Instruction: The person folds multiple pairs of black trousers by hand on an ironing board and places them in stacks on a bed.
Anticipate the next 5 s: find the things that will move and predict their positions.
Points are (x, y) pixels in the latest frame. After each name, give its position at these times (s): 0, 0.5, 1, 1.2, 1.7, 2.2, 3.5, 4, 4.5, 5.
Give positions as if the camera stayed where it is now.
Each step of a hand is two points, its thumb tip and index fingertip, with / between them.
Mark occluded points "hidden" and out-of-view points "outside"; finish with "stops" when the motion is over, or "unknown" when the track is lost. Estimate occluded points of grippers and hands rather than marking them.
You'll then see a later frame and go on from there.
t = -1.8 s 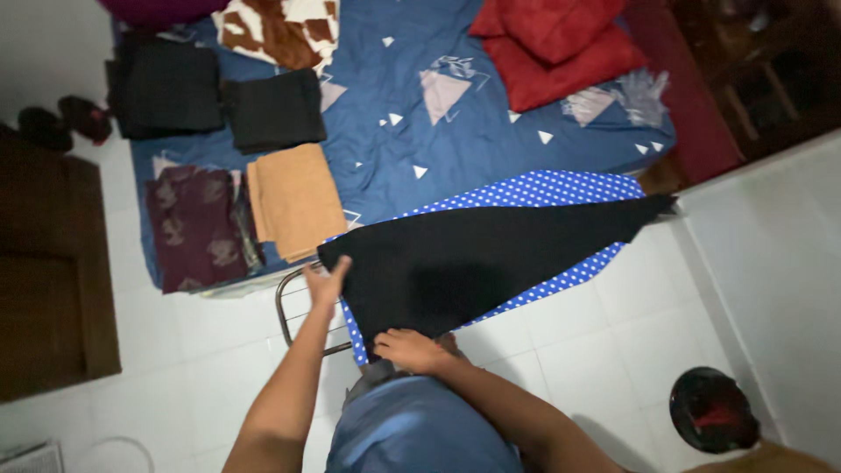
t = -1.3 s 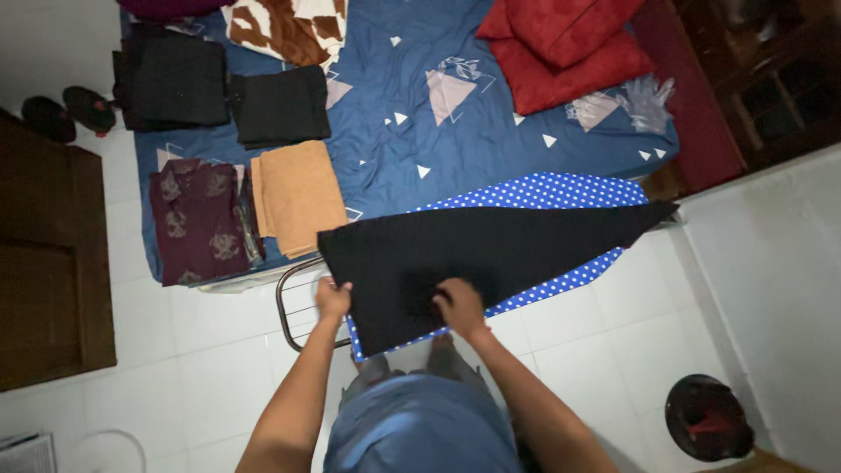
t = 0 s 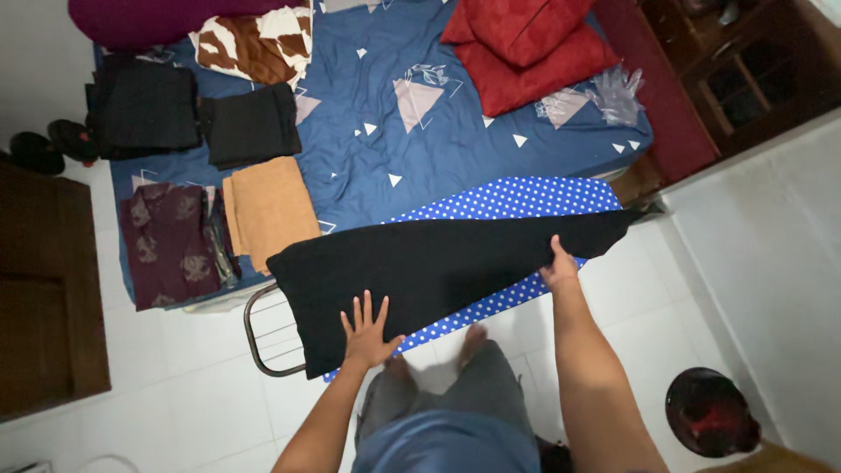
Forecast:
black trousers: (427, 272) (446, 262) (472, 241) (469, 241) (469, 245) (515, 241) (415, 278) (401, 275) (380, 275) (374, 282)
left hand: (403, 337)/(384, 296) (416, 336)/(390, 289) (426, 327)/(397, 281) (430, 328)/(398, 284) (461, 320)/(439, 285) (502, 306)/(477, 273) (385, 294)/(365, 267) (409, 290)/(385, 265) (349, 288)/(335, 279) (350, 298)/(309, 291)
right hand: (553, 228)/(547, 234) (600, 198)/(589, 193) (633, 195)/(623, 176) (630, 198)/(617, 186) (628, 192)/(620, 181) (676, 175)/(685, 159) (496, 259)/(508, 252) (464, 249)/(471, 237) (353, 305)/(354, 291) (398, 304)/(414, 274)

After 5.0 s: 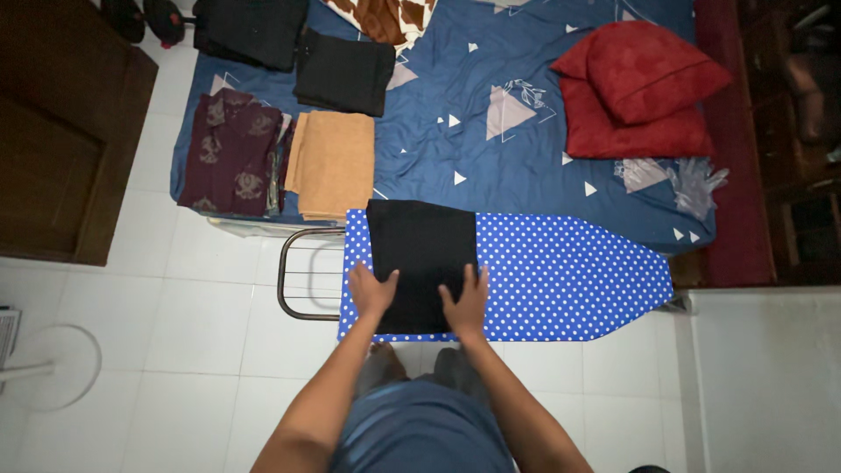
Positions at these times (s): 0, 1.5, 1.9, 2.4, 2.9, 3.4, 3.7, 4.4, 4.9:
black trousers: (422, 265) (432, 292) (351, 268) (316, 238) (295, 160) (299, 118) (304, 68) (335, 45) (360, 65)
left hand: (394, 274)/(359, 255) (389, 323)/(386, 289) (241, 317)/(244, 270) (163, 272)/(167, 223) (129, 125)/(149, 82) (150, 14)/outside outside outside outside
right hand: (439, 293)/(463, 269) (448, 287)/(431, 279) (344, 270)/(333, 261) (279, 226)/(268, 216) (275, 121)/(257, 101) (253, 78)/(264, 69) (225, 23)/(254, 25) outside (279, 13)/(281, 13)

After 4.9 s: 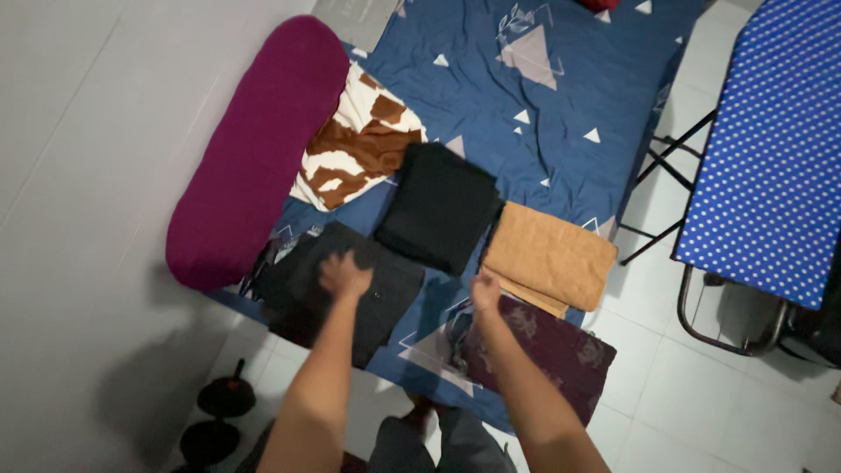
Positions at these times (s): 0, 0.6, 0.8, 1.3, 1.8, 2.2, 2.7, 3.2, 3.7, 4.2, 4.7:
charcoal black trousers: (361, 282) (357, 276) (353, 271) (414, 328) (501, 375) (585, 396) outside outside outside outside outside
left hand: (368, 272)/(346, 252) (349, 297)/(334, 305) (347, 296)/(331, 292) (469, 385)/(460, 377) (443, 379)/(443, 352) (572, 436)/(564, 398) outside outside outside outside outside
right hand: (475, 256)/(472, 255) (415, 322)/(421, 306) (415, 317)/(419, 308) (433, 323)/(416, 317) (522, 363)/(495, 346) (650, 459)/(705, 420) outside outside outside outside outside

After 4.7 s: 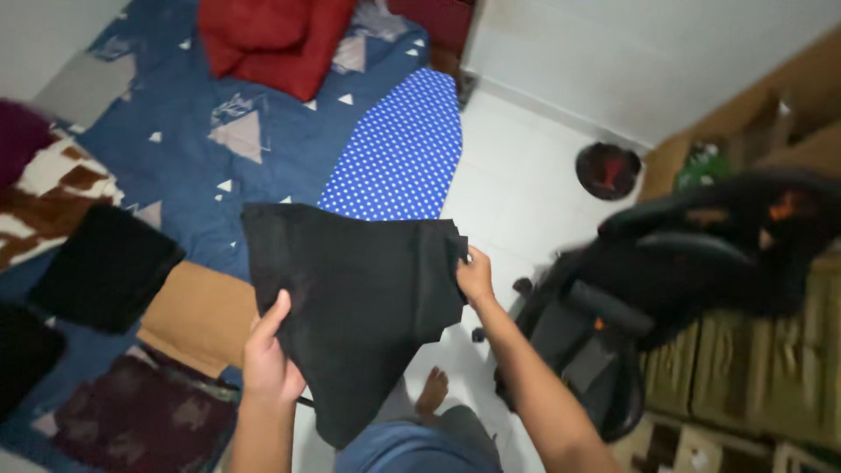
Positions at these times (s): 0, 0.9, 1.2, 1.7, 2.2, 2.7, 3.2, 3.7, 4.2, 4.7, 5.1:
charcoal black trousers: (357, 300) (390, 227) (382, 210) (379, 220) (380, 222) (382, 231) (384, 213) (370, 164) (299, 113) (233, 119) (235, 121)
left hand: (286, 295)/(300, 270) (310, 347)/(305, 350) (295, 362)/(286, 372) (321, 365)/(305, 419) (277, 348)/(249, 383) (279, 338)/(273, 360) (300, 287)/(277, 282) (265, 161)/(265, 116) outside outside outside/(8, 63)
right hand: (457, 254)/(453, 246) (438, 36)/(433, 30) (424, 33)/(424, 29) (414, 148)/(404, 133) (386, 205)/(373, 196) (365, 231)/(353, 222) (358, 234)/(324, 207) (408, 176)/(384, 192) (389, 163)/(353, 175) (351, 213)/(335, 191) (366, 80)/(354, 66)

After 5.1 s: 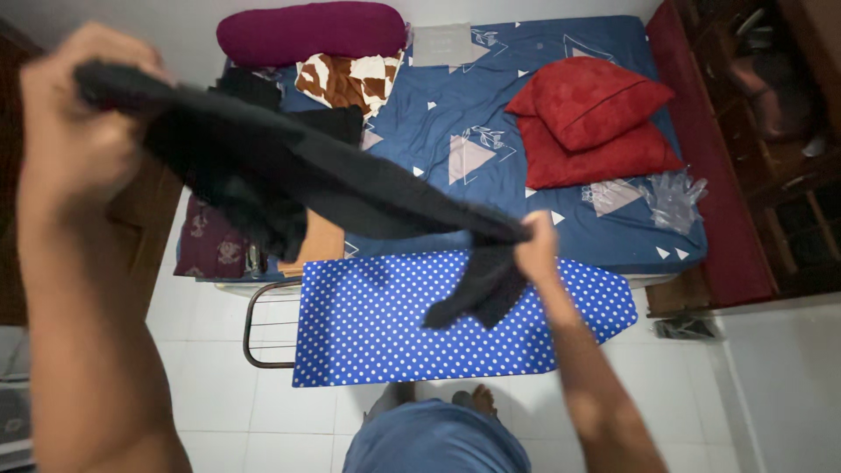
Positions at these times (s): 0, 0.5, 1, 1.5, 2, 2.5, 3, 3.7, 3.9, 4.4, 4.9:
charcoal black trousers: (342, 184) (451, 273) (422, 307) (412, 309) (407, 307) (407, 322) (405, 321) (406, 312) stops
left hand: (150, 93)/(154, 93) (256, 329)/(264, 315) (266, 369)/(274, 358) (265, 395)/(267, 368) (259, 398)/(262, 371) (254, 404)/(255, 378) (256, 395)/(253, 375) (261, 398)/(258, 371) (259, 399)/(259, 378) (321, 386)/(315, 356) (329, 384)/(333, 370)
right hand: (526, 239)/(526, 223) (540, 297)/(535, 296) (530, 342)/(524, 325) (557, 287)/(556, 299) (551, 282)/(554, 290) (563, 314)/(566, 317) (573, 300)/(567, 293) (591, 287)/(582, 278) (582, 305)/(583, 293) (565, 311)/(564, 318) (572, 320)/(569, 319)

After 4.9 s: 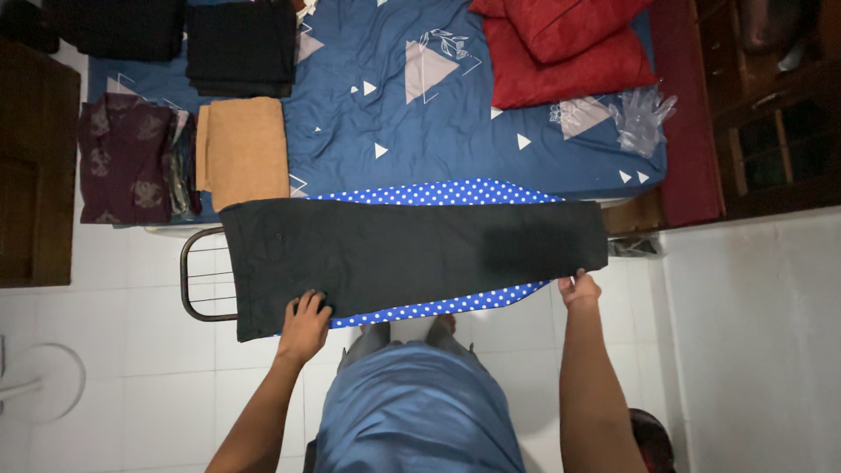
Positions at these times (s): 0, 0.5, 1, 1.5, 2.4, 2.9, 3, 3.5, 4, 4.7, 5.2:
charcoal black trousers: (407, 255) (407, 261) (410, 268) (345, 267) (304, 266) (305, 270) (302, 270) (308, 266) (313, 271) (318, 279) (312, 286)
left hand: (325, 324)/(329, 310) (411, 288)/(403, 255) (339, 242)/(322, 219) (320, 226)/(349, 232) (219, 273)/(216, 242) (285, 281)/(278, 255) (295, 285)/(284, 256) (300, 278)/(282, 250) (301, 286)/(282, 256) (331, 304)/(313, 274) (363, 307)/(342, 280)
right hand: (579, 265)/(576, 263) (580, 253)/(578, 241) (588, 263)/(584, 245) (373, 287)/(362, 257) (399, 262)/(428, 257) (382, 329)/(411, 271) (394, 316)/(410, 277) (420, 309)/(427, 291) (401, 238)/(402, 223) (401, 253)/(441, 237) (389, 271)/(397, 259)

